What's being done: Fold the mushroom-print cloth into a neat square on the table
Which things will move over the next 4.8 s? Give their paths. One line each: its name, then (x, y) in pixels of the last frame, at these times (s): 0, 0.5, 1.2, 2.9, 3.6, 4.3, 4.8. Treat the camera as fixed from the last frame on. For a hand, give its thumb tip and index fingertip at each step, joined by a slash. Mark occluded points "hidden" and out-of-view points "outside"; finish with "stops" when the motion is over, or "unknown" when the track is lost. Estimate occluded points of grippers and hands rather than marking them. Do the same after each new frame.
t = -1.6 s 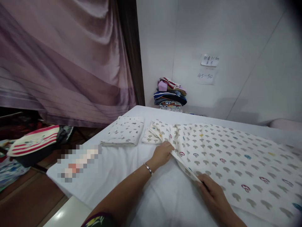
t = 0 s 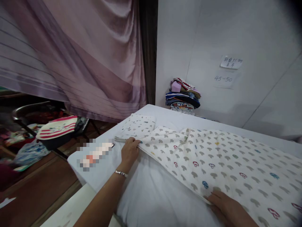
white mushroom-print cloth: (217, 159) (216, 161) (214, 159) (215, 151) (230, 173) (210, 153) (186, 149)
left hand: (136, 145)/(140, 142) (157, 149)/(164, 147) (163, 153)/(162, 155) (166, 184)/(168, 182) (167, 196)/(171, 191) (129, 130)/(126, 130) (128, 135)/(127, 135)
right hand: (211, 203)/(208, 207) (183, 167)/(180, 167) (163, 157)/(160, 155) (153, 133)/(155, 131) (197, 145)/(191, 141) (187, 89)/(185, 90) (159, 103)/(159, 104)

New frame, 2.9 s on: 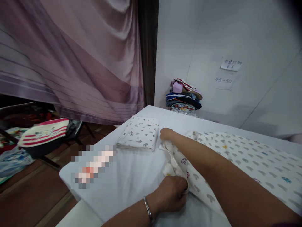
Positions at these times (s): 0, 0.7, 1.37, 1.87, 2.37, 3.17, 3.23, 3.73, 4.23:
white mushroom-print cloth: (231, 158) (253, 182) (236, 162) (199, 155) (208, 155) (201, 154) (199, 154) (207, 142) (211, 142)
left hand: (181, 197)/(183, 196) (184, 212)/(187, 206) (138, 137)/(134, 137) (133, 141)/(131, 141) (128, 139)/(126, 140) (129, 142)/(127, 140) (128, 142)/(127, 140) (134, 142)/(134, 139) (159, 163)/(166, 162)
right hand: (158, 137)/(160, 135) (210, 150)/(201, 146) (198, 90)/(196, 91) (164, 104)/(164, 106) (197, 126)/(198, 125) (183, 124)/(182, 122) (178, 125)/(178, 123) (168, 131)/(168, 127) (162, 124)/(164, 124)

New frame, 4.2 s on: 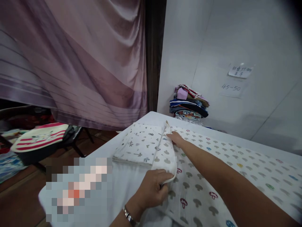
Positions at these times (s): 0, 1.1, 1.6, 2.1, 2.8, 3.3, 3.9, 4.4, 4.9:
white mushroom-print cloth: (229, 163) (235, 182) (247, 194) (256, 201) (271, 205) (268, 199) (261, 188) stops
right hand: (166, 133)/(168, 134) (164, 197)/(160, 175) outside outside outside outside outside outside outside

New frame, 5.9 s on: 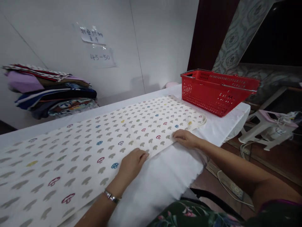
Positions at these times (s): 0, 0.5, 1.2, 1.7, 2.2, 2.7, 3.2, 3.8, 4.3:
left hand: (146, 153)/(146, 158) (134, 142)/(135, 145) (146, 150)/(146, 151) (144, 159)/(152, 158) stops
right hand: (177, 139)/(174, 140) (167, 127)/(167, 129) (173, 130)/(171, 131) (190, 130)/(186, 130) (201, 121)/(205, 124) (200, 122)/(205, 124) (200, 122)/(202, 124) (203, 122)/(204, 124) (202, 120)/(204, 122)

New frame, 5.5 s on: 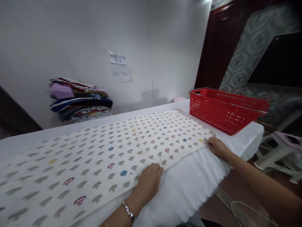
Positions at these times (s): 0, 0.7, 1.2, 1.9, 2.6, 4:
white mushroom-print cloth: (131, 143) (131, 146) (129, 150) stops
left hand: (153, 177)/(162, 175) (161, 180)/(160, 181) (125, 198)/(127, 196) (95, 206)/(100, 204) (96, 210)/(99, 209) (94, 219)/(95, 221)

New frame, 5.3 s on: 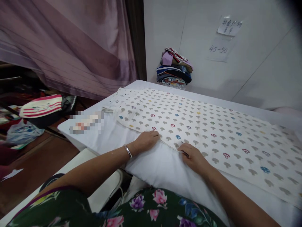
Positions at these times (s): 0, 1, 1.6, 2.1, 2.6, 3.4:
left hand: (157, 139)/(158, 140) (155, 141)/(156, 142) (155, 141)/(156, 142) (139, 137)/(141, 138) (142, 131)/(143, 130) (139, 135)/(143, 133)
right hand: (185, 154)/(178, 153) (183, 156)/(175, 153) (161, 142)/(159, 142) (160, 140)/(159, 142) (160, 141)/(159, 141) (160, 141)/(155, 138)

